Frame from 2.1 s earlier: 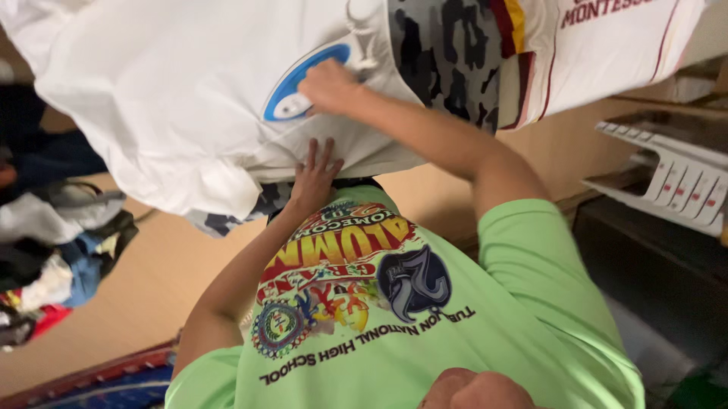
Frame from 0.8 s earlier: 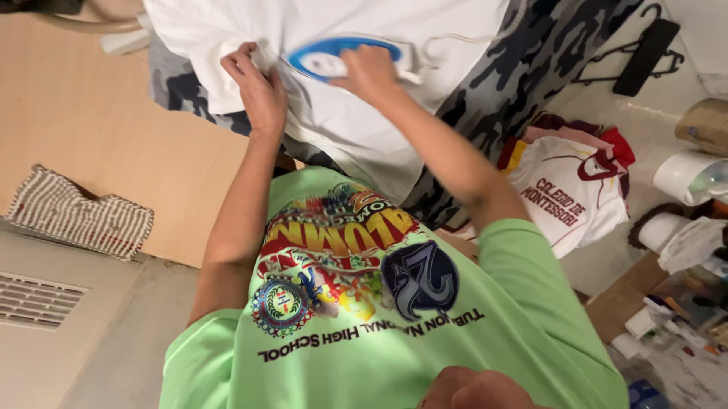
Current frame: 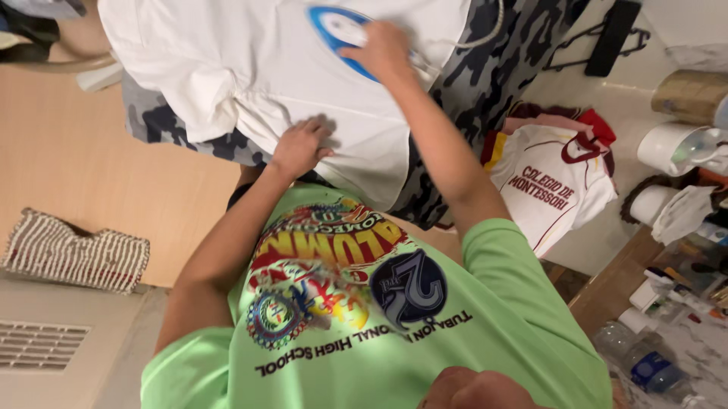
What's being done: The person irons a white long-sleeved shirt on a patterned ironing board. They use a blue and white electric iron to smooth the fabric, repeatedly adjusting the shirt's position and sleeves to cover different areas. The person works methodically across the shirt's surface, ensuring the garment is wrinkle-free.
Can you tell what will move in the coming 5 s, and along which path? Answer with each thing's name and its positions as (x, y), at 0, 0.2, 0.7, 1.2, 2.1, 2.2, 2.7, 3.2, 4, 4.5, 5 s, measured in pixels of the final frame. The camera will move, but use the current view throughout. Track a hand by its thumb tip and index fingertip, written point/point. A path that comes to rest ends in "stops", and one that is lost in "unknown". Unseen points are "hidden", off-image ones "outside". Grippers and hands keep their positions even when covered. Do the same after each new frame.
blue and white electric iron: (362, 45) (367, 40) (322, 6) outside (260, 3) (294, 40) (335, 65) (375, 82) (446, 76) (473, 80) hidden
white long-sleeved shirt: (293, 74) (299, 73) (307, 59) (321, 38) (294, 13) (284, 8) (283, 31) (282, 31) (311, 32) (299, 31) (288, 39)
left hand: (330, 149)/(328, 126) (253, 83)/(250, 73) outside outside outside outside (291, 137)/(296, 131) (330, 161)/(339, 153) (341, 155)/(344, 147) (349, 159)/(353, 150) (287, 99)/(279, 82)
right hand: (344, 55)/(369, 38) (351, 48)/(378, 33) (303, 16)/(335, 7) (249, 0)/outside (246, 25)/(270, 11) (279, 62)/(304, 49) (321, 91)/(342, 77) (362, 105)/(382, 92) (433, 71)/(453, 79) (461, 71)/(482, 80) unknown

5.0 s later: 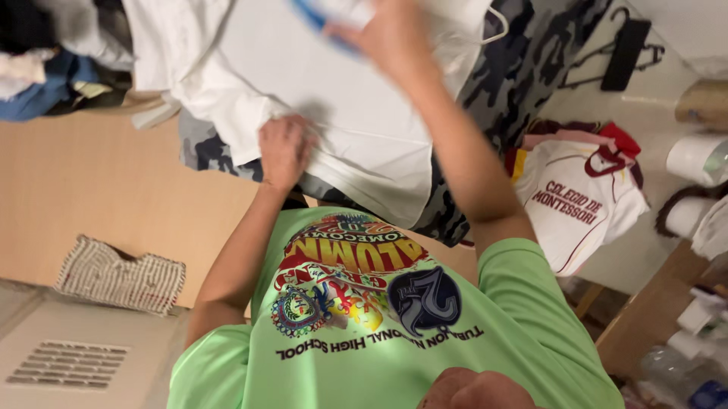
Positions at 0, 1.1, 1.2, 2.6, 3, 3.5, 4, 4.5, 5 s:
blue and white electric iron: hidden (286, 11) (314, 16) (495, 126) (488, 154) stops
white long-sleeved shirt: (313, 85) (301, 69) (301, 66) (296, 85) (295, 95) (295, 112) (297, 98) (295, 97) (519, 119)
left hand: (313, 140)/(305, 125) (251, 134)/(248, 112) (251, 133)/(245, 111) (257, 118)/(261, 110) (265, 140)/(253, 118) (239, 128)/(234, 115) unknown

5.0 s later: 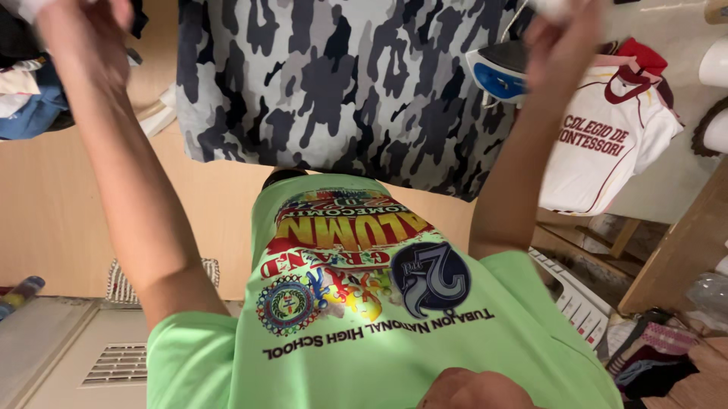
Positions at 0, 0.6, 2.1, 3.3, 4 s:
blue and white electric iron: (500, 73) (500, 73) (330, 37) (309, 132) (406, 116)
white long-sleeved shirt: (548, 7) (295, 71) (311, 100) (322, 91) (319, 90)
left hand: outside (183, 112)/(180, 122) (271, 148)/(276, 148) (215, 126)/(214, 140) (211, 130)/(211, 135)
right hand: (562, 2)/(555, 5) (453, 113)/(450, 118) (372, 26)/outside (313, 153)/(325, 135) (393, 141)/(407, 125)

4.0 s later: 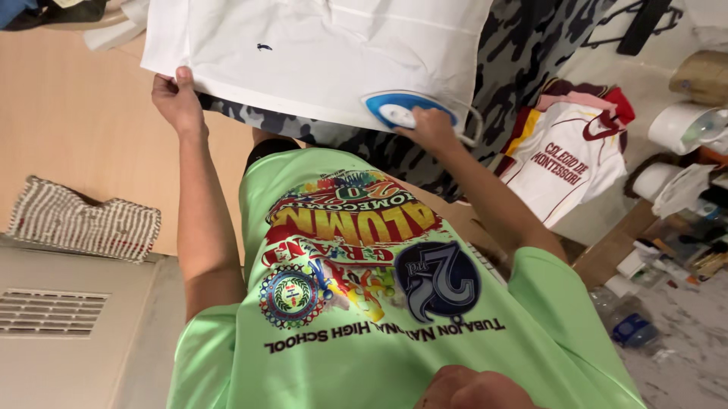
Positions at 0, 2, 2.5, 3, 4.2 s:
blue and white electric iron: (412, 112) (399, 46) (388, 41) (407, 44) (376, 51)
white long-sleeved shirt: (318, 55) hidden (329, 65) hidden (340, 46)
right hand: (386, 131)/(404, 118) (371, 69)/(393, 55) (361, 55)/(384, 43) (373, 53)/(397, 40) (346, 65)/(366, 48)

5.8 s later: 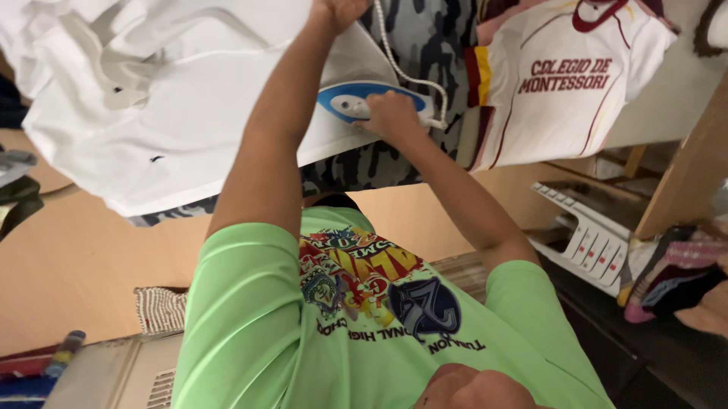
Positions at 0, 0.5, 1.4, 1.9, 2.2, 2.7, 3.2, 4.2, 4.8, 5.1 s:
blue and white electric iron: (373, 105) (380, 65) (348, 53) (365, 122) (373, 90) (392, 81) (325, 71) (343, 133) (378, 142) (387, 138)
right hand: (354, 128)/(375, 112) (356, 81)/(380, 69) (343, 73)/(360, 47) (351, 135)/(367, 116) (355, 111)/(379, 95) (370, 93)/(393, 68) (305, 99)/(317, 70) (342, 154)/(348, 134) (369, 169)/(382, 152) (374, 166)/(387, 148)

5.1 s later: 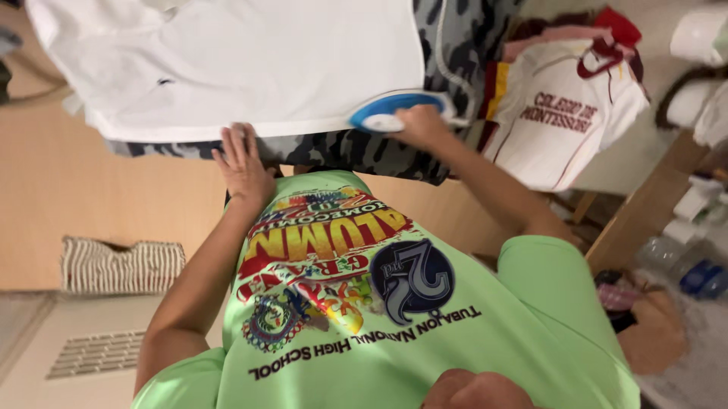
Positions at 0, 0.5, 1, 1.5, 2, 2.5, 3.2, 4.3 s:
blue and white electric iron: (403, 112) (317, 67) (212, 47) (251, 33) (291, 29) (383, 37) outside outside
white long-sleeved shirt: (239, 62) (239, 62) (239, 62) (239, 62) (239, 62) (239, 62) (239, 62) (179, 16)
left hand: (274, 170)/(245, 124) (252, 170)/(210, 130) (244, 168)/(225, 121) (239, 167)/(226, 121) (255, 166)/(219, 127) (270, 154)/(239, 104) (273, 152)/(243, 106) (36, 33)/outside
right hand: (384, 137)/(400, 123) (302, 93)/(322, 80) (216, 76)/(232, 51) (252, 61)/(268, 33) (291, 50)/(311, 25) (368, 52)/(392, 31) outside (186, 1)/outside

